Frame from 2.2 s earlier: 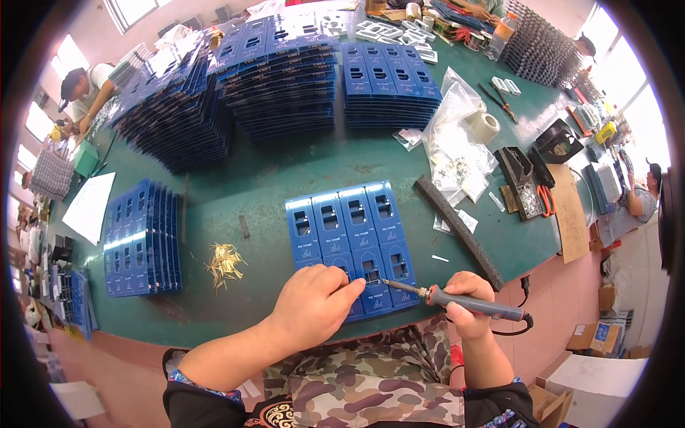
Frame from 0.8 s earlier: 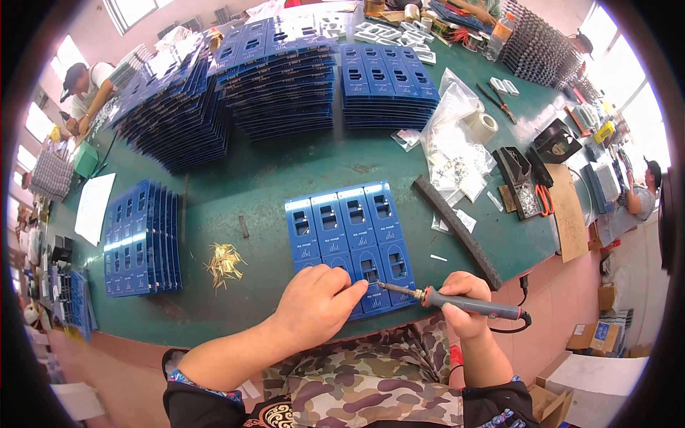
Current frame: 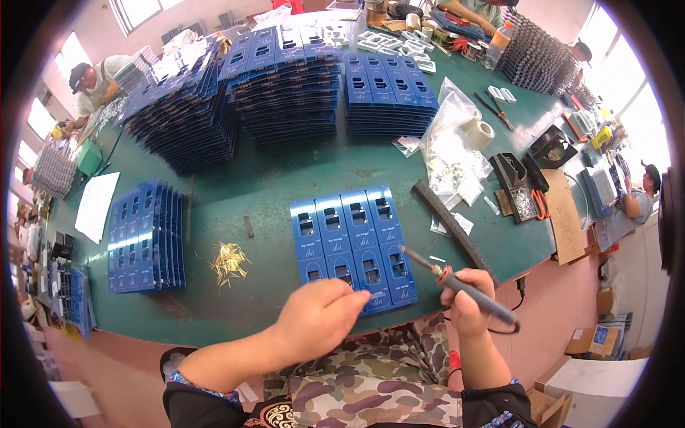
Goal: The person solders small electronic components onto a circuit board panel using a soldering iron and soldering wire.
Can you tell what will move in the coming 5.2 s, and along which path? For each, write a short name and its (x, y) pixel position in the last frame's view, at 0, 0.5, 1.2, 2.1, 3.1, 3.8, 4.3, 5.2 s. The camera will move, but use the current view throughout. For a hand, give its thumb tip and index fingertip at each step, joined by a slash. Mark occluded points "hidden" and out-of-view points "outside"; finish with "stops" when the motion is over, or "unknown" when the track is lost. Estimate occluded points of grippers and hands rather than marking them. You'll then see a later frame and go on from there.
grey soldering iron: (460, 287) (415, 311) (427, 290) (424, 290) (423, 293) (422, 295) (433, 296) (433, 298)
thin solder wire: (375, 295) (376, 315) (343, 273) hidden hidden (343, 277) (347, 281) (351, 285)
left hand: (356, 310)/(368, 298) (353, 327)/(362, 318) (324, 294)/(332, 278) unknown
right hand: (455, 300)/(456, 278) (399, 317)/(404, 298) (418, 296)/(418, 280) (416, 296)/(416, 282) (416, 299)/(415, 285) (412, 301)/(415, 288) (428, 300)/(425, 289) (424, 305)/(422, 293)

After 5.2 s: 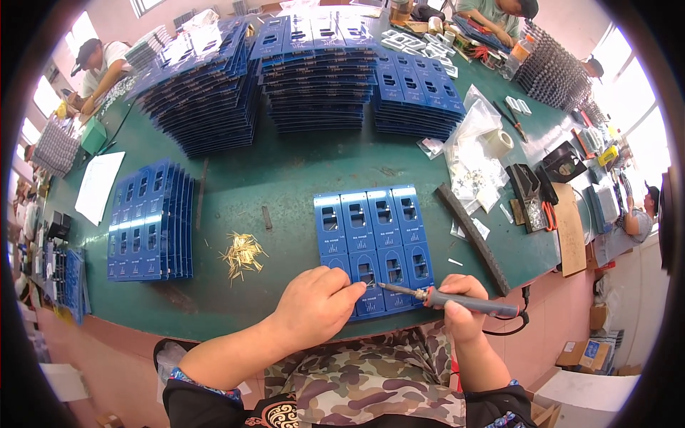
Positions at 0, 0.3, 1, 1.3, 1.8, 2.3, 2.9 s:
grey soldering iron: (449, 301) (444, 303) (456, 295) (438, 313) (446, 307) (443, 308) (450, 302)
thin solder wire: (370, 285) (370, 285) (371, 284) (384, 317) (370, 284) (370, 284) (379, 312)
left hand: (349, 299)/(361, 289) (351, 299)/(362, 291) (351, 301)/(363, 291) (364, 326)/(371, 319) (354, 301)/(361, 291) (353, 301)/(362, 291) (361, 322)/(369, 316)
right hand: (441, 308)/(439, 295) (440, 309)/(438, 297) (450, 306)/(447, 289) (431, 323)/(434, 296) (439, 314)/(437, 297) stops

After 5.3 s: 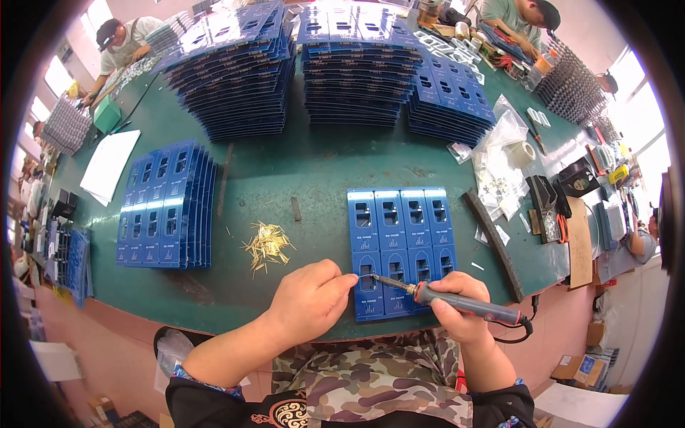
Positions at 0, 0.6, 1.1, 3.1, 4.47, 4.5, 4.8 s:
grey soldering iron: (445, 300) (444, 300) (453, 301) (449, 309) (492, 266) (496, 262) (502, 247)
thin solder wire: (364, 276) (364, 275) (363, 279) (370, 287) (463, 272) (463, 265) (431, 209)
left hand: (343, 290)/(355, 280) (343, 290)/(354, 280) (345, 293)/(355, 282) (350, 302)/(360, 292) (442, 282)/(449, 270) (438, 273)/(445, 261) (415, 221)/(420, 214)
right hand: (431, 303)/(433, 288) (430, 303)/(432, 290) (438, 305)/(440, 290) (434, 313)/(437, 299) (472, 269)/(482, 246) (478, 263)/(487, 240) (491, 251)/(494, 235)

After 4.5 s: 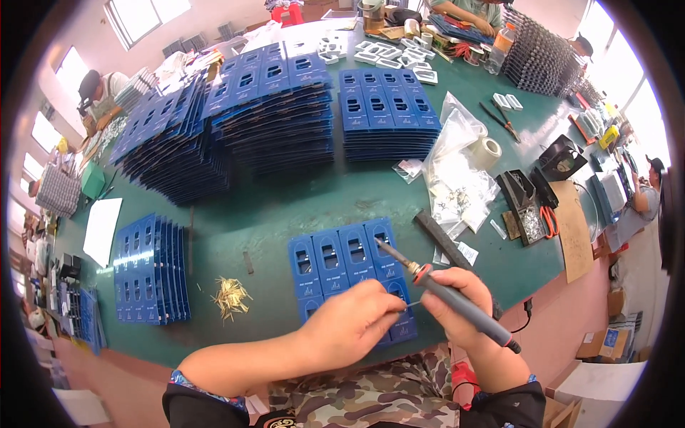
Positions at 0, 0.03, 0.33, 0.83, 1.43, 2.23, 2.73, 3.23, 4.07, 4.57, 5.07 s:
grey soldering iron: (446, 294) (451, 289) (464, 268) (455, 266) (456, 265) (453, 265) (454, 268) (464, 268) (460, 275) stops
thin solder wire: (412, 305) (412, 297) (378, 241) (379, 243) (379, 242) (378, 245) (380, 246) (381, 248) (385, 255) (385, 255) (372, 251)
left hand: (391, 318)/(396, 306) (386, 308)/(391, 297) (362, 256)/(366, 248) (363, 256)/(369, 247) (362, 256)/(368, 247) (363, 259)/(369, 250) (363, 260)/(369, 250) (365, 263)/(371, 252) (367, 270)/(375, 258) (367, 271)/(377, 259) unknown
right hand: (425, 300)/(430, 275) (432, 292)/(437, 268) (450, 274)/(454, 256) (439, 268)/(444, 256) (441, 268)/(445, 257) (441, 269)/(445, 258) (437, 269)/(443, 258) (450, 273)/(453, 260) (447, 278)/(449, 268) stops

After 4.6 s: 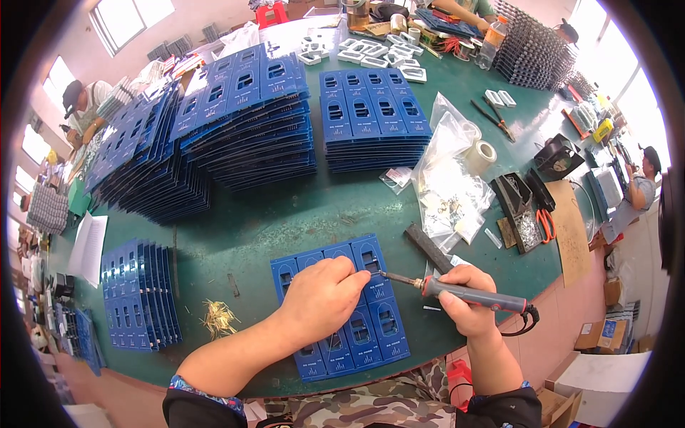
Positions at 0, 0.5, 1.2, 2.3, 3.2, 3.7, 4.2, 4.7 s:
grey soldering iron: (454, 292) (453, 292) (448, 284) (431, 281) (425, 284) (425, 285) (424, 285) (435, 292)
thin solder wire: (375, 273) (360, 269) (340, 263) (348, 266) (347, 268) (347, 269) (347, 269) (354, 277)
right hand: (441, 298)/(443, 285) (438, 296)/(442, 284) (432, 287)/(435, 274) (414, 285)/(418, 273) (407, 288)/(414, 275) (408, 289)/(413, 275) (408, 290)/(412, 276) (418, 296)/(422, 284)

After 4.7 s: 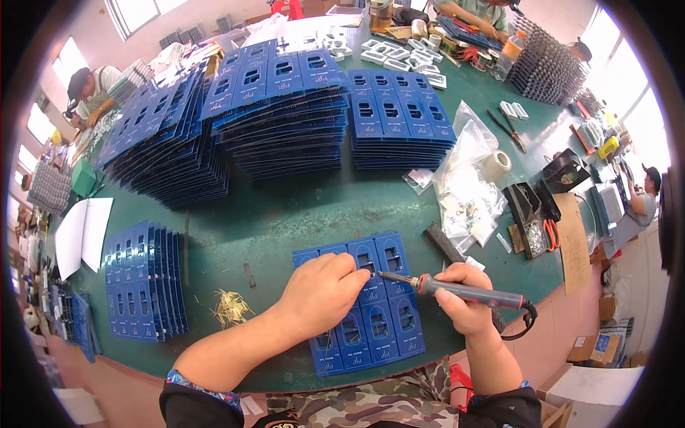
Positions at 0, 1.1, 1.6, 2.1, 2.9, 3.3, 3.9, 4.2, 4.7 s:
grey soldering iron: (452, 290) (449, 291) (449, 291) (441, 300) (429, 287) (424, 283) stops
thin solder wire: (374, 273) (374, 275) (375, 275) (393, 314) (337, 268) stops
left hand: (356, 286)/(364, 277) (358, 288)/(366, 279) (359, 286)/(367, 279) (375, 327)/(373, 320) (322, 279)/(326, 271) (327, 278)/(329, 269) stops
right hand: (436, 293)/(439, 282) (434, 296)/(437, 284) (433, 296)/(436, 284) (418, 308)/(424, 279) (406, 294)/(408, 272) (408, 286)/(410, 274) stops

